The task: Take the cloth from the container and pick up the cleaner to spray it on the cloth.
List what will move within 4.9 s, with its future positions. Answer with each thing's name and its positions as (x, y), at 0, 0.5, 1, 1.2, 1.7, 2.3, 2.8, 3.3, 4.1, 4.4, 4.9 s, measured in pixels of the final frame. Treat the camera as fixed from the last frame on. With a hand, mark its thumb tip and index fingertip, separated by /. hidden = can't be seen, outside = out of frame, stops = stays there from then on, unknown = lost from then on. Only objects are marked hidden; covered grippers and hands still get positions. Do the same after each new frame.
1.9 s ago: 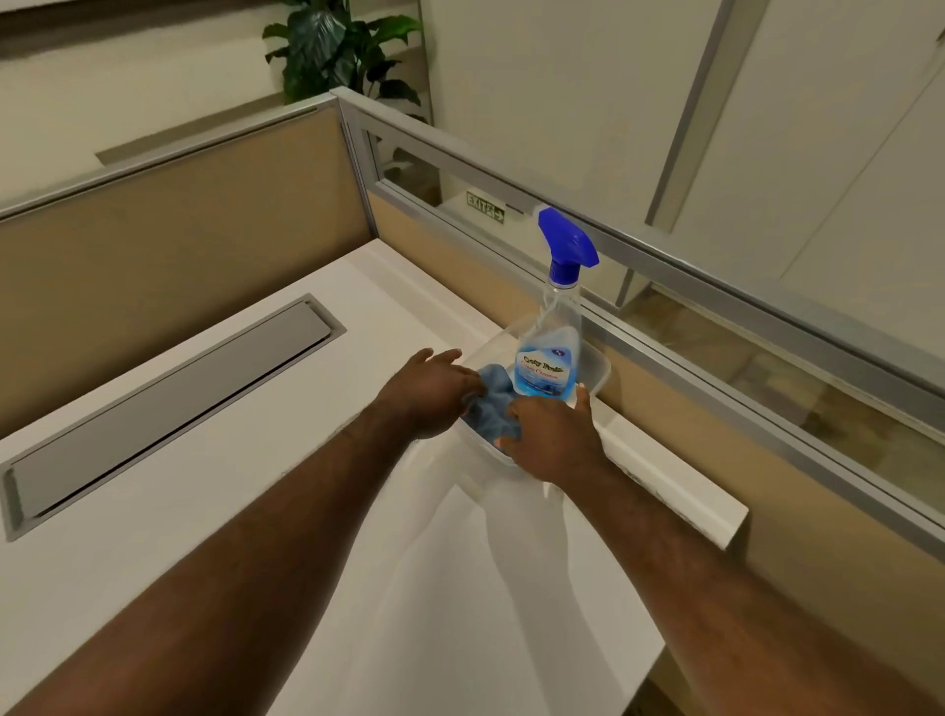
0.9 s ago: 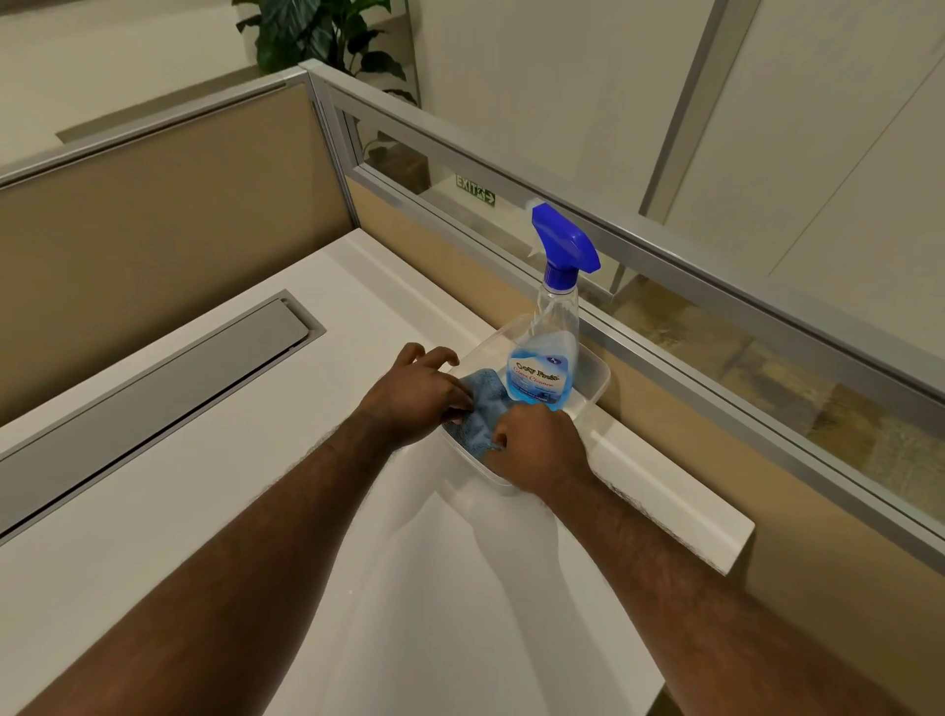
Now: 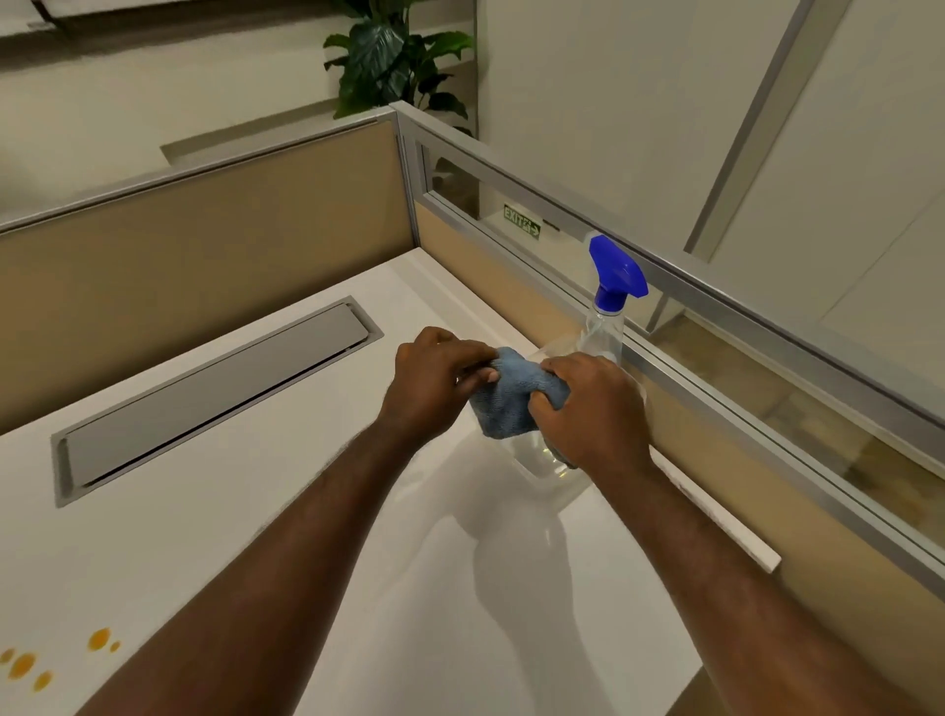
blue microfiber cloth: (512, 394) (449, 454) (346, 458) (332, 469) (291, 480) (234, 452) (192, 437) (181, 447) stops
spray cleaner bottle with blue nozzle: (602, 328) (602, 328) (602, 328) (602, 328) (594, 360) (577, 333) (350, 521) (333, 531) (330, 537) (339, 537) (345, 540)
left hand: (492, 368)/(496, 356) (384, 486)/(400, 409) (268, 401)/(292, 391) (261, 405)/(282, 407) (232, 436)/(251, 435) (156, 409)/(179, 404) (101, 398)/(130, 384) (94, 410)/(121, 394) stops
right hand: (533, 388)/(549, 364) (452, 405)/(438, 417) (444, 357)/(426, 387) (547, 341)/(548, 335) (580, 304)/(630, 276) (574, 228)/(562, 223) (253, 441)/(265, 428) (211, 455)/(235, 427) (213, 458)/(241, 422) (214, 456)/(246, 418) (223, 462)/(249, 426)

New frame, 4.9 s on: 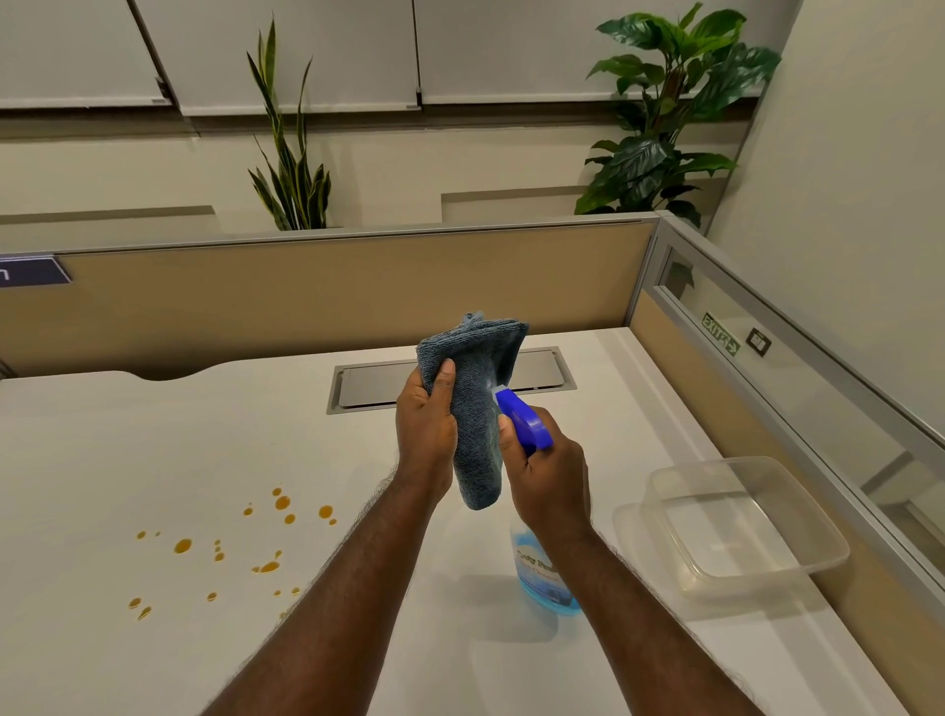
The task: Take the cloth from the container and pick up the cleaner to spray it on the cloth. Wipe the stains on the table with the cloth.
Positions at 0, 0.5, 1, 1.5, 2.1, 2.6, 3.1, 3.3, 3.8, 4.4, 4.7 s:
blue microfiber cloth: (474, 406) (470, 409) (465, 420) (443, 482) (442, 507) (430, 655) outside (439, 670) (368, 610) (387, 592) (364, 594)
spray cleaner bottle with blue nozzle: (539, 524) (533, 529) (542, 523) (588, 516) (585, 519) (584, 527) stops
left hand: (447, 360)/(457, 354) (443, 363)/(455, 359) (431, 376)/(440, 371) (409, 438)/(419, 431) (406, 461)/(419, 453) (376, 579)/(405, 569) (319, 708)/(323, 677) outside/(175, 671) outside/(116, 643) outside/(109, 650) outside/(107, 650)
right hand: (503, 424)/(514, 409) (503, 431)/(512, 417) (536, 434)/(546, 422) (599, 440)/(612, 434) (577, 458)/(632, 442) (502, 569)/(481, 561) (447, 674)/(433, 648) (445, 616)/(460, 589) (352, 567)/(372, 575) (370, 536)/(391, 541) (343, 558)/(359, 528)

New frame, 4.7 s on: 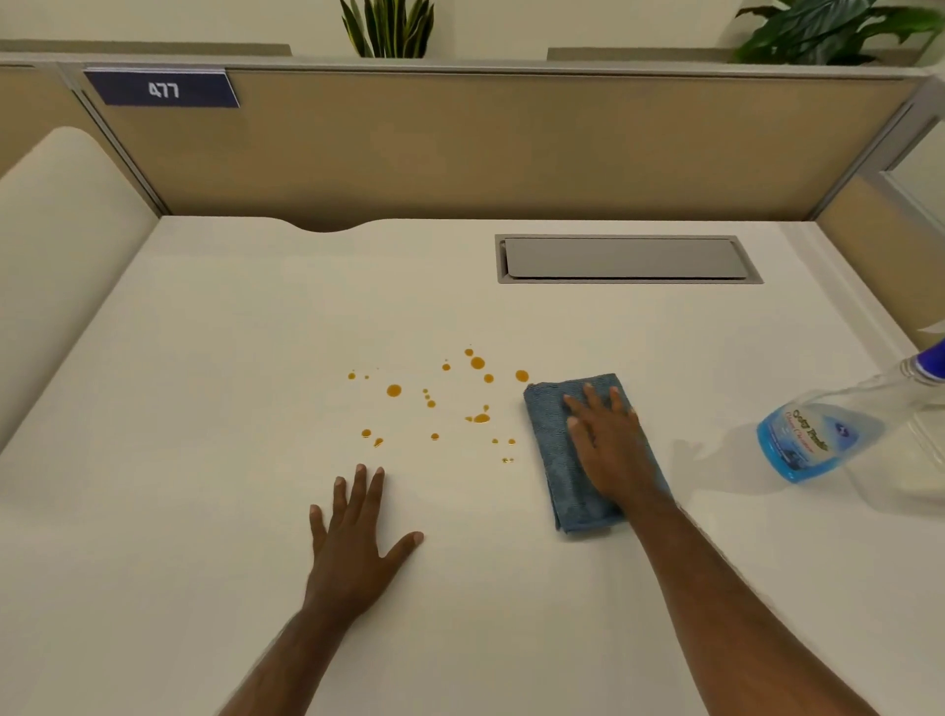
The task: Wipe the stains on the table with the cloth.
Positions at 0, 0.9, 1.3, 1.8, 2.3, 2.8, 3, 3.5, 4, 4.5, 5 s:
blue microfiber cloth: (588, 452) (596, 445) (596, 443) (558, 381) (450, 363) (528, 385) (573, 421) (480, 433) (351, 400) (401, 449) (610, 476)
left hand: (415, 530)/(368, 468) (416, 526)/(376, 468) (415, 525)/(375, 467) (414, 525)/(376, 467) (414, 524)/(375, 467) (413, 526)/(376, 469) (414, 527)/(375, 469) (400, 532)/(355, 475) (377, 544)/(307, 490) (367, 548)/(289, 499) (383, 555)/(309, 497)
right hand: (572, 418)/(571, 394) (561, 432)/(578, 395) (553, 445)/(573, 402) (519, 375)/(537, 342) (410, 374)/(409, 342) (496, 391)/(499, 356) (540, 426)/(547, 388) (433, 424)/(450, 389) (314, 414)/(311, 377) (374, 467)/(369, 422) (576, 471)/(590, 430)

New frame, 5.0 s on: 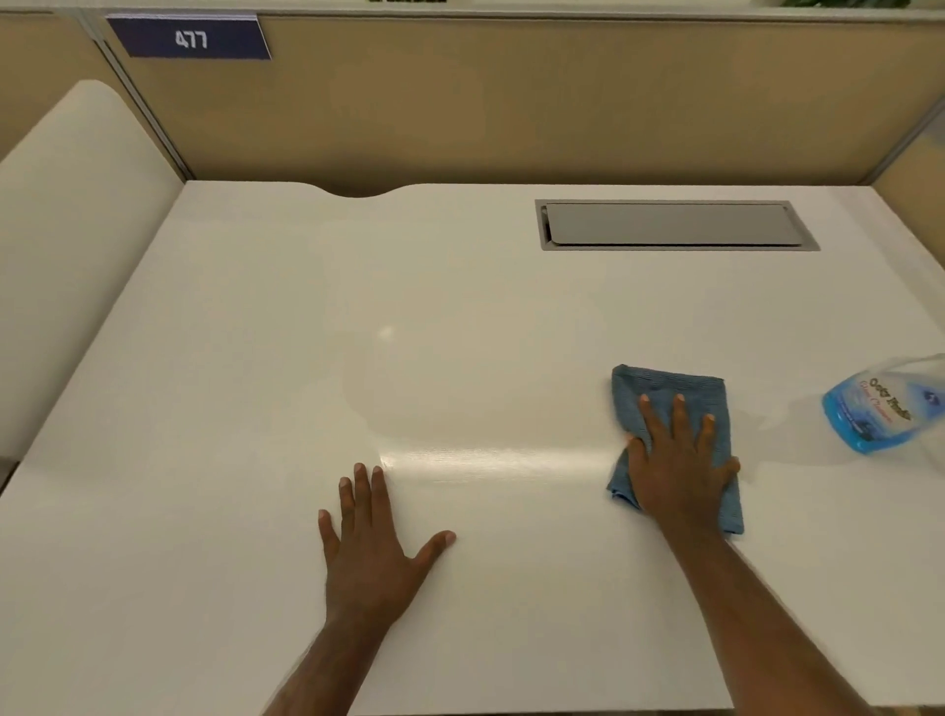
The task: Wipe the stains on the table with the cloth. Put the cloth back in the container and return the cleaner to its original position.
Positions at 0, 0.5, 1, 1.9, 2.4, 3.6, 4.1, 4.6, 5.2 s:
blue microfiber cloth: (675, 447) (544, 454) (375, 397) (705, 478) (781, 418) outside outside outside outside
left hand: (448, 525)/(366, 466) (430, 548)/(347, 484) (397, 572)/(309, 511) (428, 561)/(368, 476) (491, 522)/(448, 433) outside outside outside outside
right hand: (638, 442)/(651, 400) (502, 449)/(515, 406) (351, 417)/(348, 377) (677, 470)/(692, 433) (809, 416)/(820, 387) outside outside outside outside

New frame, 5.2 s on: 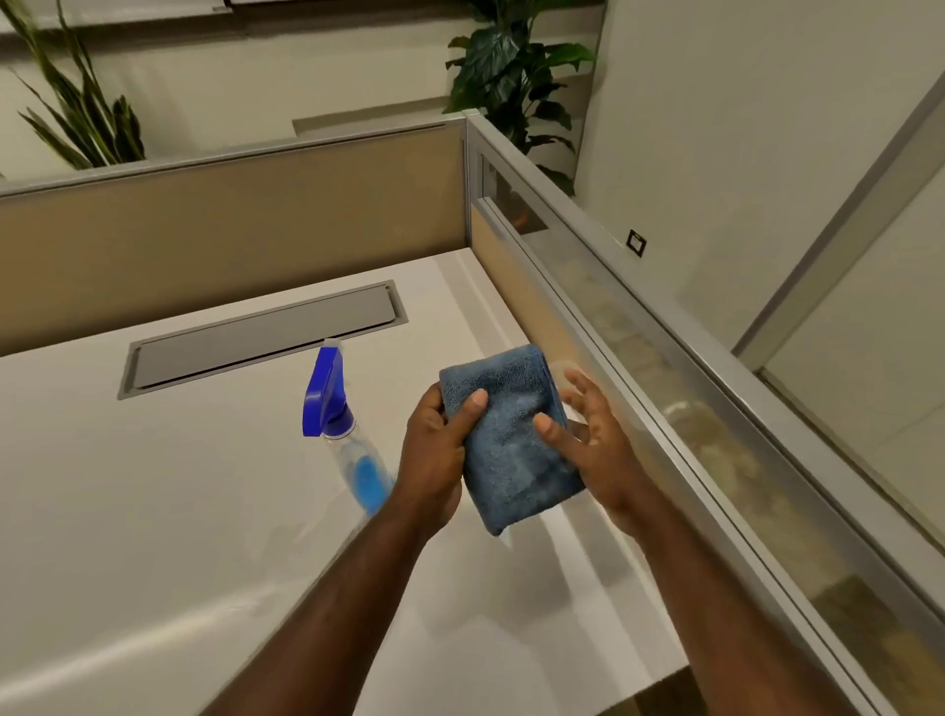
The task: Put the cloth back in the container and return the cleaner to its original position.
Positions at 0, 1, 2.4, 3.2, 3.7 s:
blue microfiber cloth: (511, 437) (510, 428) (479, 448) stops
spray cleaner bottle with blue nozzle: (349, 443) (349, 443) (349, 443) (423, 390) (562, 343)
left hand: (484, 393)/(484, 375) (508, 467)/(484, 388) (411, 603)/(399, 573) (396, 550)/(339, 492) (395, 550)/(340, 490)
right hand: (535, 421)/(550, 373) (511, 433)/(512, 374) (333, 497)/(374, 421) (391, 421)/(435, 381) (534, 365)/(571, 332)

